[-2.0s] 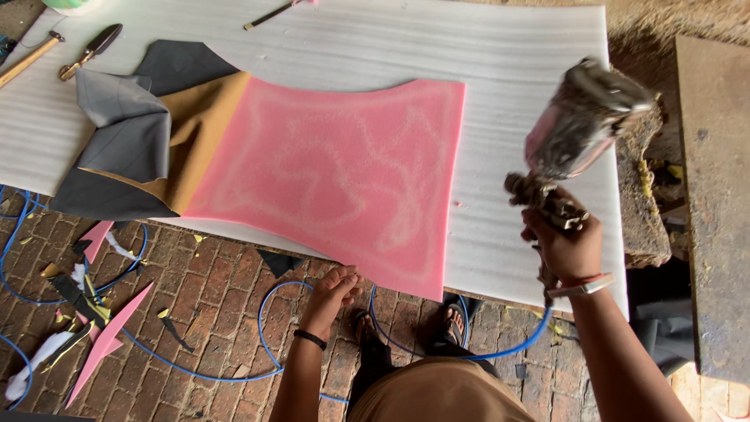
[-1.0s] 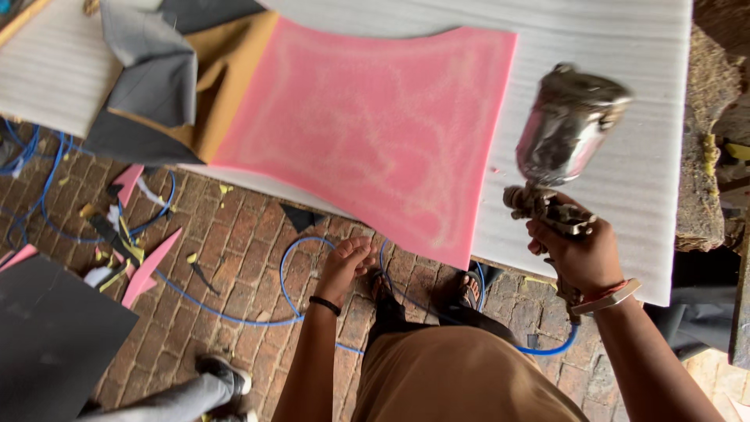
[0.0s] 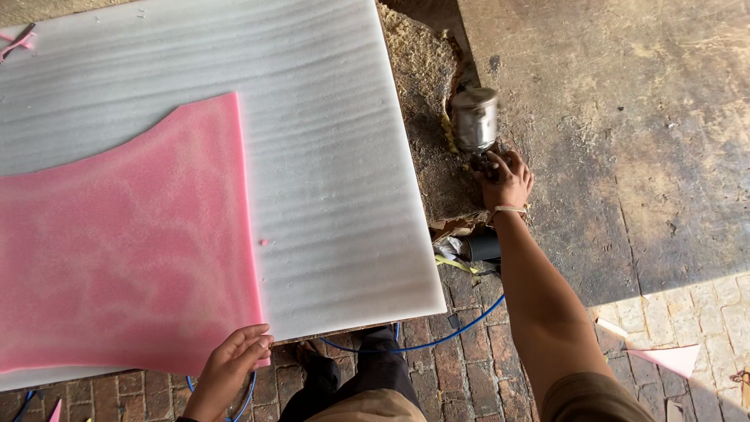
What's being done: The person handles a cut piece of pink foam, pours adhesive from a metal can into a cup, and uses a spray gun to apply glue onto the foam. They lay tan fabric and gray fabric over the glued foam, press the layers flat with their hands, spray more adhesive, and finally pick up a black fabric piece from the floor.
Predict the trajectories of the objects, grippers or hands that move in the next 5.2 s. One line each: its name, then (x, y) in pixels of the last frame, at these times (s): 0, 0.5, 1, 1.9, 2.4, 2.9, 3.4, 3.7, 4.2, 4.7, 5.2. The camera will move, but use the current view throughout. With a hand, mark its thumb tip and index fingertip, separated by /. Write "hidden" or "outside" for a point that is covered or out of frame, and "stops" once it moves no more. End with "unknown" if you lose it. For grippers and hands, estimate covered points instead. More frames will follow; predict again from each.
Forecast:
left hand: (261, 339)/(267, 329) (238, 321)/(239, 310) (103, 383)/(113, 369) outside outside outside outside outside outside outside (99, 361)/(105, 345)
right hand: (477, 172)/(491, 154) (403, 210)/(404, 204) (161, 277)/(150, 269) (37, 281)/(38, 268) outside outside outside outside outside outside outside

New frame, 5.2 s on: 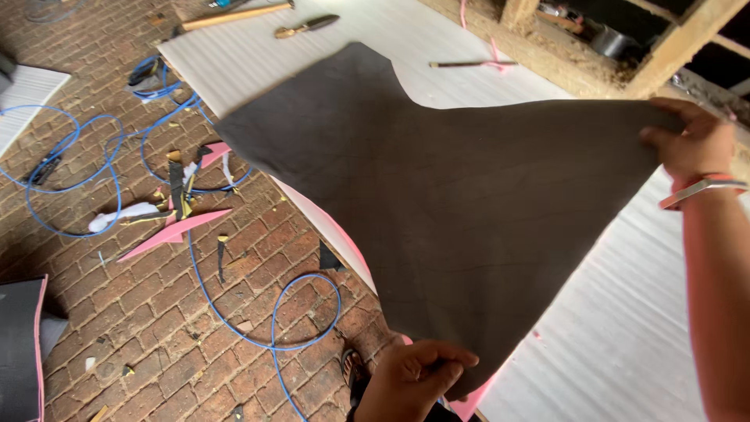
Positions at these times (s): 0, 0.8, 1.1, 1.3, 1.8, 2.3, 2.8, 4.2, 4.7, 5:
gray fabric with tan backing: (439, 205) (448, 238) (446, 226) (434, 218) (419, 217) (406, 209) (404, 216) stops
left hand: (459, 367)/(471, 361) (464, 410)/(472, 400) (467, 420)/(475, 415) (438, 380)/(441, 374) (425, 214)/(422, 183) (528, 284)/(545, 254) (572, 285)/(593, 273) (397, 208)/(395, 179) (424, 298)/(436, 263) (451, 396)/(476, 362)

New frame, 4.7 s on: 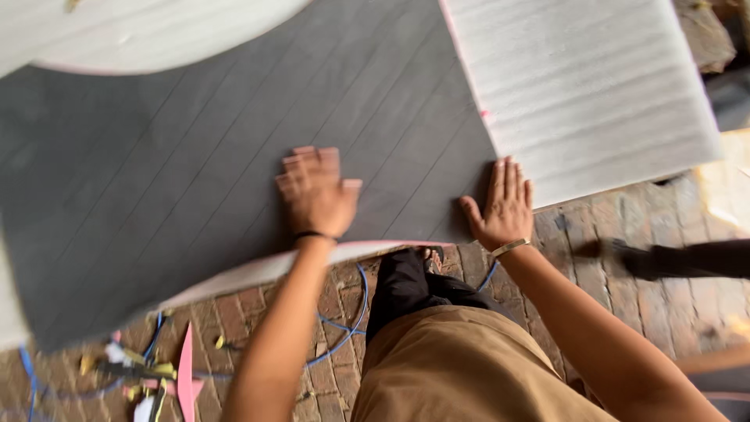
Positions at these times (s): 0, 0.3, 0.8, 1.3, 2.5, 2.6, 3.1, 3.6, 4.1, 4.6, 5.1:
gray fabric with tan backing: (258, 158) (258, 158) (258, 158) (258, 158) (258, 158) (258, 158) (258, 158) (258, 158) (241, 155) (224, 161) (120, 193)
cut pink foam piece: (497, 202) (497, 202) (497, 202) (497, 202) (497, 202) (497, 202) (497, 202) (497, 202) (258, 260) (233, 261) (117, 264)
left hand: (353, 183)/(324, 150) (452, 212)/(438, 169) (204, 213)/(154, 206) (224, 106)/(195, 74) (330, 124)/(311, 81) (327, 122)/(309, 80) (355, 181)/(339, 143) (284, 213)/(250, 187) (178, 270)/(139, 282) (104, 272)/(133, 265) outside
right hand: (466, 196)/(507, 158) (457, 175)/(495, 136) (368, 193)/(369, 152) (263, 153)/(267, 108) (382, 39)/(425, 4) (393, 78)/(437, 44) (456, 220)/(504, 194) (461, 194)/(505, 162) (382, 220)/(377, 223) (405, 197)/(391, 216) (478, 111)/(471, 120)

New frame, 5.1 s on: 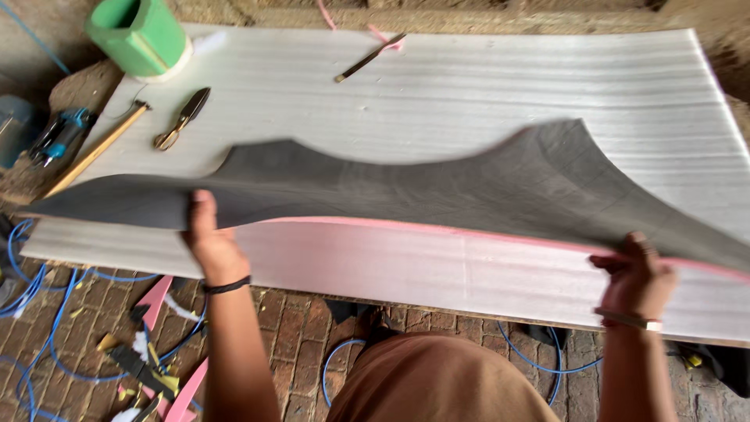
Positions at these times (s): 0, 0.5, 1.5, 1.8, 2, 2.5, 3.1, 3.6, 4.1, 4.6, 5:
metal spray gun: outside outside outside outside outside outside outside outside outside (602, 257) (414, 243)
gray fabric with tan backing: (404, 193) (214, 6) hidden hidden hidden hidden hidden hidden hidden hidden hidden
cut pink foam piece: (416, 230) (494, 176) (448, 217) (447, 207) (449, 199) (440, 196) stops
left hand: (201, 194)/(202, 183) (164, 11)/(193, 18) (361, 227)/(349, 204) (373, 232)/(359, 209) (461, 261)/(456, 234) (700, 296)/(682, 233) (697, 316)/(675, 241) (696, 313)/(676, 238) (687, 272)/(691, 269) (570, 340)/(524, 306) (433, 335)/(432, 335)
right hand: (640, 235)/(627, 240) outside (513, 284)/(546, 265) (513, 287)/(539, 258) (534, 294)/(538, 267) outside outside outside outside (597, 283)/(639, 174) (437, 272)/(453, 181)

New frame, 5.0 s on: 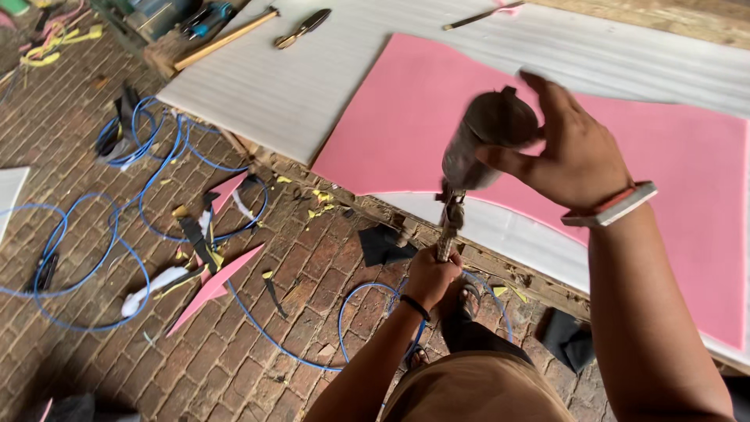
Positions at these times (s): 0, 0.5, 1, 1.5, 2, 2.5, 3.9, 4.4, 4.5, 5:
metal spray gun: (475, 158) (470, 85) (492, 33) (429, 21) outside (573, 25) outside outside outside outside
blue air hose: (414, 346) (414, 346) (440, 242) (397, 202) (417, 182) (469, 200) (625, 266) (579, 376) (568, 396) (495, 411)
left hand: (458, 264)/(458, 264) (440, 194)/(439, 192) (349, 255)/(335, 272) (313, 201)/(306, 210) (337, 194)/(324, 207) (382, 192)/(365, 204) (521, 217)/(500, 219) (509, 274)/(495, 263) (504, 287)/(491, 275) (430, 292)/(423, 280)
right hand: (490, 160)/(534, 82) (416, 149)/(455, 111) (476, 94)/(482, 63) (422, 71)/(422, 67) (456, 37)/(459, 34) (540, 74)/(542, 74) outside outside outside (714, 400)/(719, 401)

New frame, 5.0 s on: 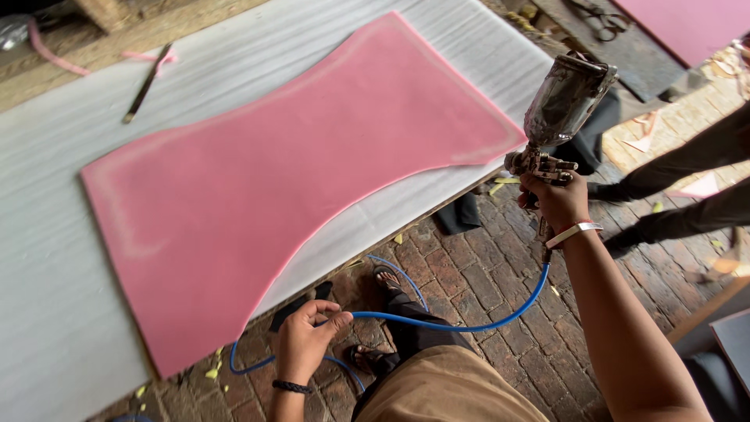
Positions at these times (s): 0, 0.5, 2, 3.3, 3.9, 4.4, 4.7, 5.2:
metal spray gun: (553, 124) (371, 141) (233, 133) (358, 79) (417, 64) (471, 70) (506, 46) (519, 47)
blue air hose: (469, 328) (403, 347) (353, 308) (404, 281) (420, 267) (443, 276) (464, 261) (460, 254)
left hand: (349, 315)/(335, 312) (273, 362)/(256, 359) (247, 358)/(228, 358) (298, 298)/(282, 298) (320, 270)/(302, 270) (344, 265)/(329, 264) (358, 256)/(343, 256) (368, 242)/(353, 245)
right hand: (523, 176)/(525, 174) (376, 199)/(377, 194) (265, 191)/(254, 168) (362, 141)/(358, 123) (411, 127)/(410, 105) (456, 136)/(455, 123) (488, 111)/(491, 95) (496, 108)/(499, 90)

